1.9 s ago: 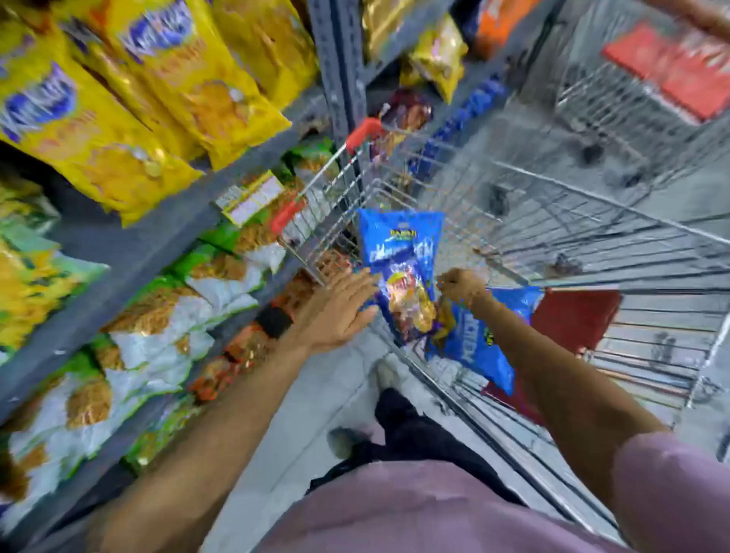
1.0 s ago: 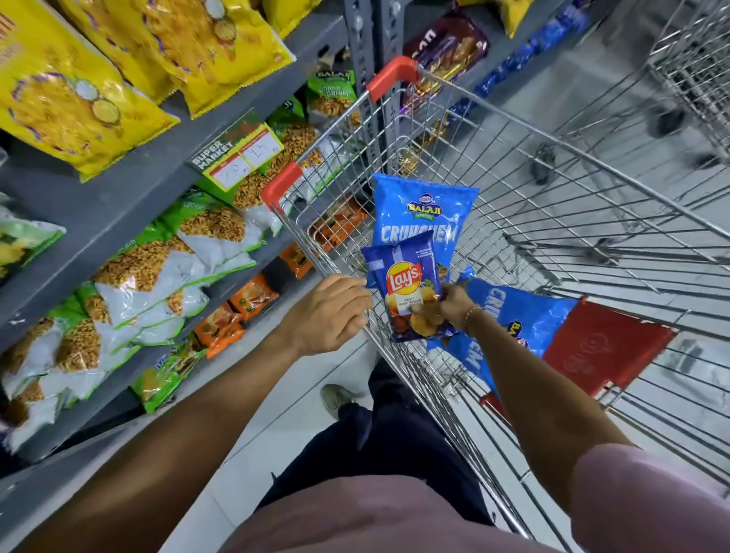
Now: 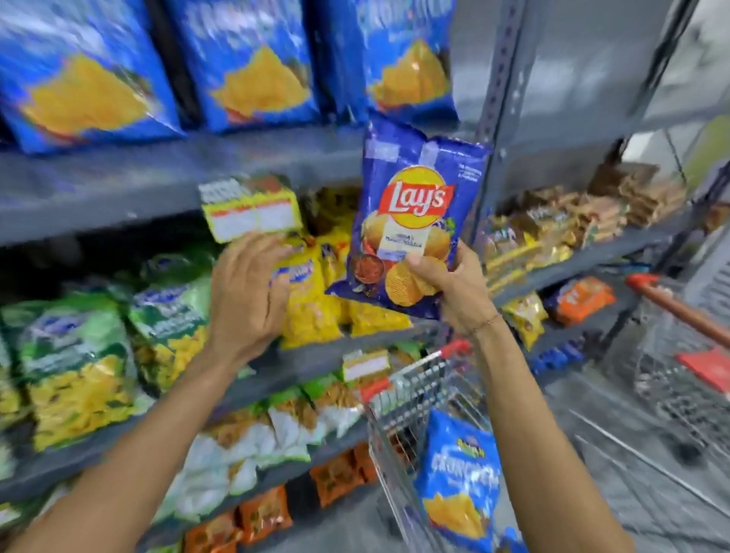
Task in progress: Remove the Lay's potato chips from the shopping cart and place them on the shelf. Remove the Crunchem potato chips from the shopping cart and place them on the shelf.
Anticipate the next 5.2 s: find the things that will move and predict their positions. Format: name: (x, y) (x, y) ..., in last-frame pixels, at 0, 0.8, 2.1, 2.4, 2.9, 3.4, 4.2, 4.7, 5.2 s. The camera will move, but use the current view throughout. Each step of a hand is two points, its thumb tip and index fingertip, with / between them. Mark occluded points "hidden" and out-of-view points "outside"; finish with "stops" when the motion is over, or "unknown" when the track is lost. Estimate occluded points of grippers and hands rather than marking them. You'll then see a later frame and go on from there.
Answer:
dark blue Lay's chips bag: (411, 219) outside outside stops
blue Crunchem chips bag: (461, 479) (461, 479) (461, 479) (461, 479) (461, 479) (462, 469) (484, 434) (478, 242) (188, 1)
left hand: (283, 269)/(288, 247) outside outside (69, 240)/(101, 225) (456, 407)/(449, 395) (442, 476)/(438, 467) (458, 434)/(453, 420) (427, 253)/(428, 237) (96, 21)/(110, 21)
right hand: (407, 256)/(412, 234) outside outside (168, 211)/(149, 201) (503, 447)/(506, 439) (482, 509)/(486, 504) (498, 478)/(507, 462) (509, 300)/(510, 260) (258, 54)/(274, 21)

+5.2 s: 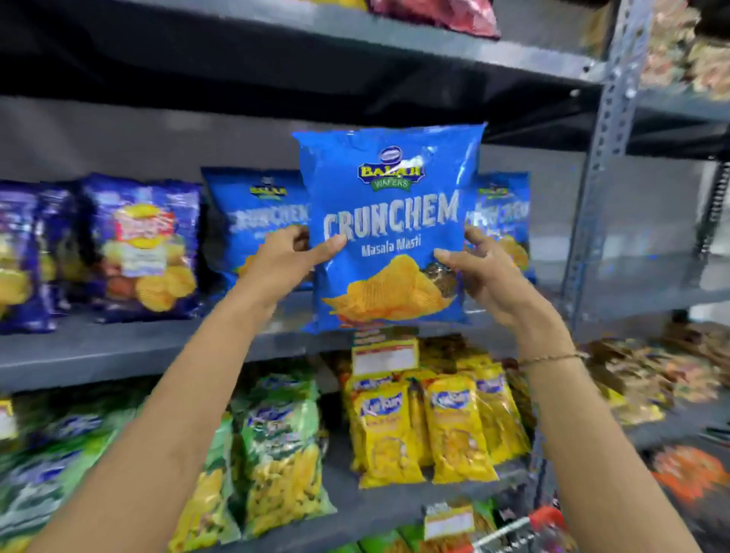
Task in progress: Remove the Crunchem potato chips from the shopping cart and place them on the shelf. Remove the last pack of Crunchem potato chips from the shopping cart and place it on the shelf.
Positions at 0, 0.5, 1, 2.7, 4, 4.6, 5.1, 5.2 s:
blue Crunchem chips bag: (390, 228) (300, 232) (299, 236) hidden hidden (300, 236) stops
blue Crunchem chips bag: hidden hidden hidden outside (589, 476) (462, 239) (430, 231) (428, 235)
left hand: (343, 241)/(340, 235) (266, 234)/(262, 235) (265, 238)/(244, 233) outside (563, 481)/(549, 465) (451, 228)/(433, 244) (413, 216)/(393, 218) (413, 219)/(391, 221)
right hand: (431, 259)/(432, 234) (333, 249)/(345, 234) (333, 246)/(342, 240) outside (639, 500)/(634, 478) (511, 222)/(497, 230) (469, 212)/(474, 223) (468, 217)/(472, 229)

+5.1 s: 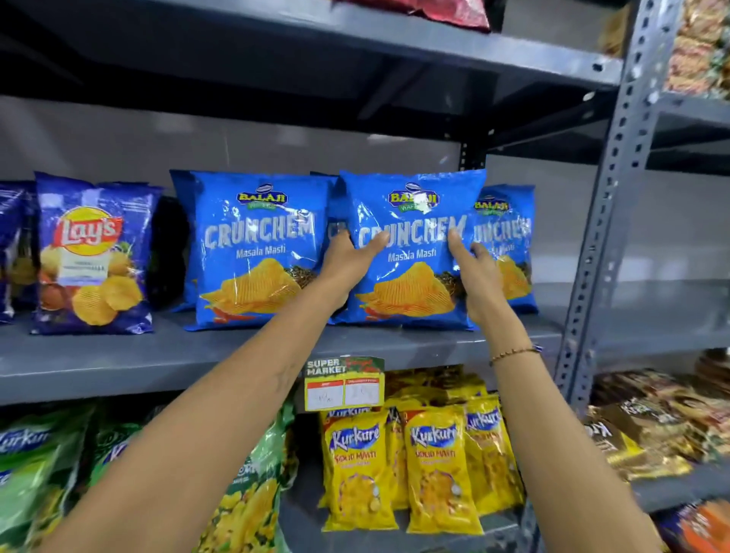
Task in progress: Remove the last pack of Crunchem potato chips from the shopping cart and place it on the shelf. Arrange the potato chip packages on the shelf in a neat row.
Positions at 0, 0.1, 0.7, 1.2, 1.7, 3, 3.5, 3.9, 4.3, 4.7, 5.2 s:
dark blue Lay's chips bag: (92, 253) (92, 253) (92, 253) (92, 253) (92, 253) (53, 253) stops
blue Crunchem chips bag: (261, 249) (261, 249) (261, 249) (261, 249) (261, 249) (261, 249) (261, 249) (266, 246) (232, 239) (232, 238) (223, 242)
left hand: (387, 230)/(369, 231) (388, 233)/(368, 234) (383, 251)/(360, 241) (318, 251)/(320, 257) (27, 286)/(10, 281) (19, 306)/outside (221, 289)/(186, 259) (233, 314)/(228, 292) (201, 315)/(185, 285) (195, 309)/(156, 273) (361, 289)/(335, 260)
right hand: (452, 227)/(463, 240) (452, 233)/(462, 246) (448, 247)/(464, 250) (366, 250)/(364, 250) (129, 289)/(157, 275) (74, 315)/(118, 289) (279, 274)/(331, 249) (278, 305)/(325, 275) (246, 307)/(288, 270) (247, 306)/(292, 267) (429, 273)/(449, 255)

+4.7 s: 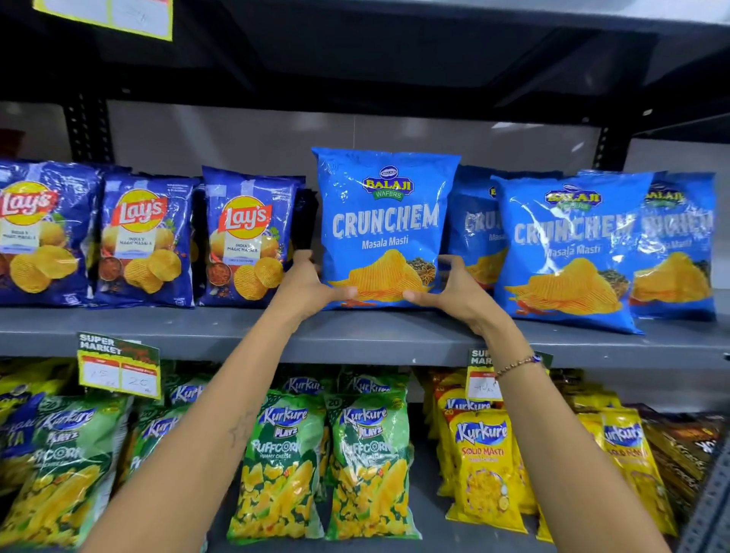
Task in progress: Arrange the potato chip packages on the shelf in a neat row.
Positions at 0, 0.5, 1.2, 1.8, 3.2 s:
blue Crunchem chips bag: (573, 250) (567, 249) (527, 238) (519, 239) (520, 240)
left hand: (358, 292)/(317, 258) (520, 282)/(483, 252) (521, 300)/(485, 270) (514, 309)/(474, 274) (496, 311)/(461, 271)
right hand: (404, 292)/(436, 257) (597, 269)/(619, 249) (554, 301)/(566, 283) (550, 298)/(557, 281) (553, 301)/(584, 279)

